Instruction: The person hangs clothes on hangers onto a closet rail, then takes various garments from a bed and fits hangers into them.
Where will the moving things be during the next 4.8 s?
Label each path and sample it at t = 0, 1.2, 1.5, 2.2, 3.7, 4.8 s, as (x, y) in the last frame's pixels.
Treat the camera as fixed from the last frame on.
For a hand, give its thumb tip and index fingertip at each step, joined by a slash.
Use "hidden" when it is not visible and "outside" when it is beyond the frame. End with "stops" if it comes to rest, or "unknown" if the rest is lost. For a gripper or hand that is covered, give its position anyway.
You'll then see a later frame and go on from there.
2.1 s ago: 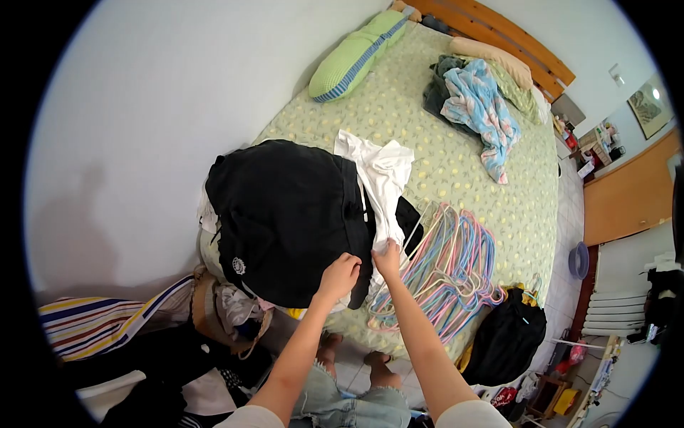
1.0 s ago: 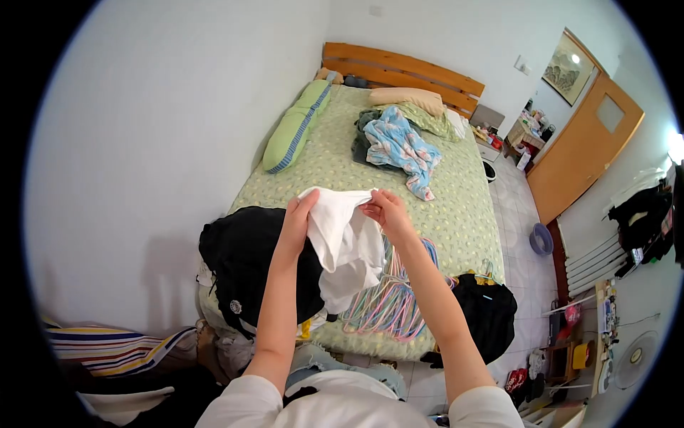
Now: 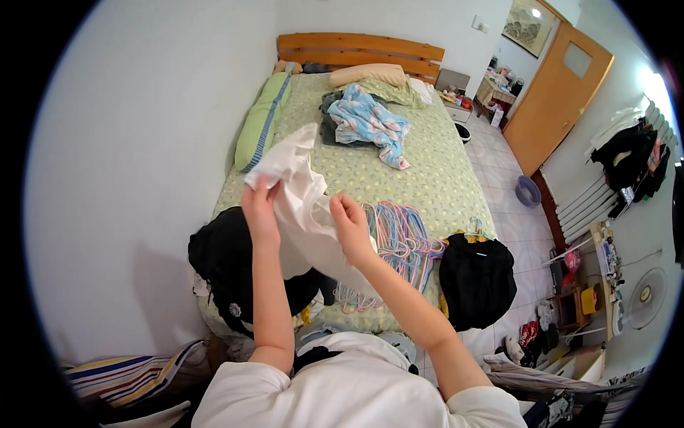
white T-shirt: (305, 209) (331, 257) (336, 249) (335, 250) (314, 256) (308, 219)
grey plastic hanger: hidden hidden hidden (367, 257) (388, 237) (417, 228)
left hand: (264, 176)/(266, 164) (298, 233)/(298, 235) (306, 237)/(306, 243) (311, 241)/(318, 239) (291, 185)/(296, 177) (286, 162)/(299, 139)
right hand: (332, 198)/(328, 209) (363, 232)/(360, 231) (373, 269)/(374, 265) (362, 272)/(366, 267) (429, 279)/(433, 277) (463, 266)/(465, 262)

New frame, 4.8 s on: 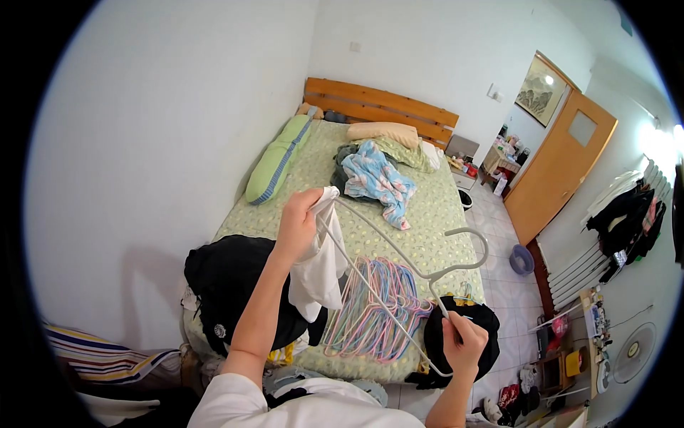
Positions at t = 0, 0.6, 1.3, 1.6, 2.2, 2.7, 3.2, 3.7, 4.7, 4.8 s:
white T-shirt: (318, 262) (344, 246) (328, 265) (312, 267) (286, 276) (316, 302) (331, 312) (335, 314) (331, 319) (329, 320)
grey plastic hanger: (411, 284) (390, 285) (375, 285) (345, 267) (329, 265) (306, 265) (305, 279) (331, 282) (332, 285) (335, 288)
left hand: (308, 209)/(323, 192) (379, 275)/(403, 259) (382, 271)/(390, 258) (359, 252)/(360, 241) (342, 243)/(338, 235) (307, 240)/(306, 236) (308, 257)/(310, 254) (341, 274)/(342, 270) (326, 283)/(322, 270) (308, 275)/(306, 268)
right hand: (447, 319)/(449, 316) (397, 316)/(403, 313) (393, 311)/(402, 305) (369, 310)/(372, 300) (312, 335)/(315, 316) (359, 337)/(362, 334) (398, 330)/(404, 330) (387, 302)/(387, 295) (364, 306)/(372, 302) (368, 304)/(376, 300)

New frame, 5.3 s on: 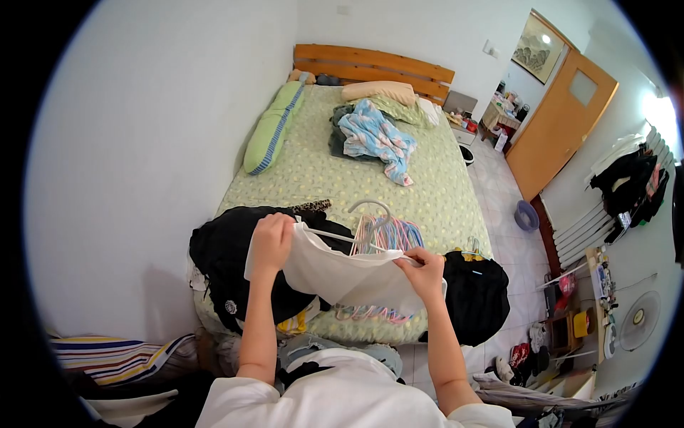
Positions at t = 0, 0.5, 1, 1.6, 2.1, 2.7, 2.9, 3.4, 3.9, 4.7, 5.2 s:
white T-shirt: (344, 278) (349, 269) (353, 261) (388, 253) (489, 271) (543, 290) (531, 285) (493, 283) (475, 291) (474, 293) (488, 292)
grey plastic hanger: (358, 240) (355, 233) (342, 216) (423, 199) (514, 237) (552, 267) (538, 265) (502, 251) (482, 253) (482, 255) (497, 261)
bunch of black and yellow clothes on hangers: (477, 297) (477, 297) (477, 297) (477, 297) (477, 297) (477, 297) (477, 297) (477, 297) (477, 297) (484, 260) (497, 264)
left hand: (292, 222)/(290, 225) (330, 238)/(304, 239) (316, 220)/(290, 225) (390, 204)/(360, 200) (490, 234)/(471, 226) (536, 268)/(530, 265) (525, 266)/(520, 263) (485, 250)/(488, 245) (469, 253)/(471, 251) (477, 255)/(476, 252) (488, 259)/(487, 258)
right hand: (397, 260)/(404, 256) (424, 246)/(428, 245) (437, 245)/(446, 238) (480, 227)/(487, 217) (557, 274)/(564, 266) (579, 283)/(584, 279) (562, 278)/(566, 275) (517, 262)/(519, 262) (496, 265)/(499, 263) (492, 266)/(493, 261) (508, 270)/(509, 267)

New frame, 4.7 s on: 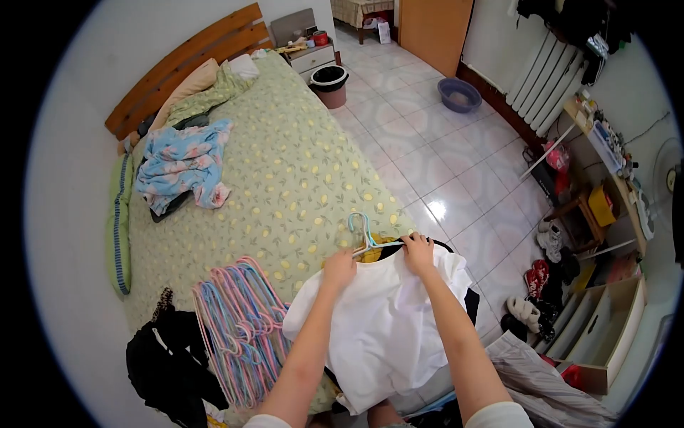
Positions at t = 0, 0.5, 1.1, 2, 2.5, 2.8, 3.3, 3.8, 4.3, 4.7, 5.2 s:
white T-shirt: (379, 326) (389, 337) (425, 407) hidden hidden hidden hidden hidden hidden hidden hidden
grey plastic hanger: (370, 246) (388, 264) (475, 316) hidden hidden hidden hidden hidden hidden hidden hidden
bunch of black and yellow clothes on hangers: (379, 254) (390, 264) (433, 243) hidden hidden hidden hidden hidden hidden hidden hidden
left hand: (354, 261)/(351, 252) (362, 276)/(363, 271) (350, 355)/(359, 336) unknown
right hand: (404, 248)/(403, 239) (424, 267)/(424, 258) (584, 347)/(604, 338) unknown

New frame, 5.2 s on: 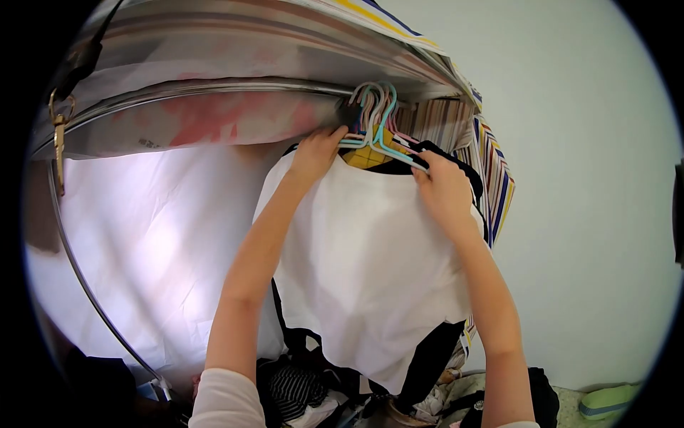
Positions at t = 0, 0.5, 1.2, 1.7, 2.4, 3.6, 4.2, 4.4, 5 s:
white T-shirt: (366, 270) (368, 269) (368, 276) (362, 287) (355, 293) (369, 278) stops
grey plastic hanger: (370, 144) (366, 148) (366, 153) (361, 159) (375, 156) (365, 159) hidden hidden hidden
bunch of black and yellow clothes on hangers: (371, 158) (367, 154) (360, 162) (354, 171) (367, 177) (441, 353) stops
left hand: (332, 149)/(340, 130) (332, 151)/(340, 133) (333, 157)/(339, 142) (333, 165)/(337, 153) (369, 149)/(376, 135) (416, 243)/(428, 214) (552, 420)/(564, 407) outside unknown
right hand: (418, 169)/(422, 159) (415, 168)/(422, 161) (415, 175)/(413, 172) (405, 178)/(404, 172) (399, 181)/(400, 169) (452, 246)/(471, 215) outside/(575, 411) unknown

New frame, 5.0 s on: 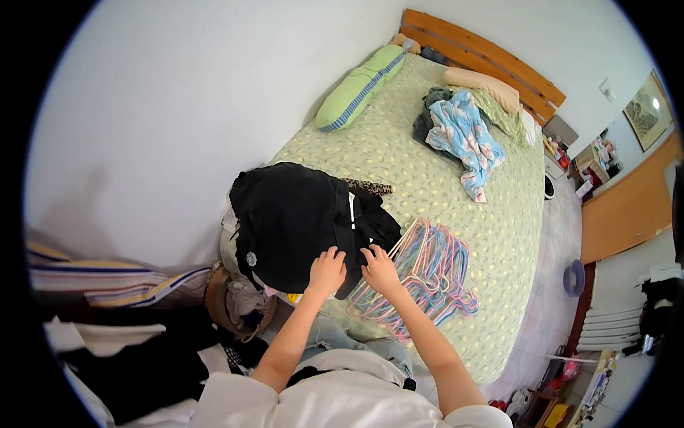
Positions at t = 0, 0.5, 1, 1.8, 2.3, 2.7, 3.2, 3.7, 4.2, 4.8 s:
black shorts with white logo: (294, 223) (294, 223) (292, 214) (287, 214) (298, 233) (322, 252) (318, 232) (324, 245) (348, 276) (357, 277)
left hand: (343, 266)/(342, 255) (324, 256)/(326, 247) (329, 239)/(330, 230) (306, 210)/(302, 207) (326, 219)/(322, 183) (311, 217)/(313, 210) (239, 160)/(247, 153) (243, 185)/(250, 181) (333, 238)/(342, 229) (335, 253)/(351, 242)
right hand: (364, 267)/(363, 249) (343, 256)/(348, 240) (341, 257)/(356, 243) (332, 264)/(322, 254) (326, 297)/(314, 289) (384, 274)/(372, 261) (405, 266)/(423, 259) (413, 274)/(423, 267) (405, 296)/(409, 275) (405, 287)/(411, 275)

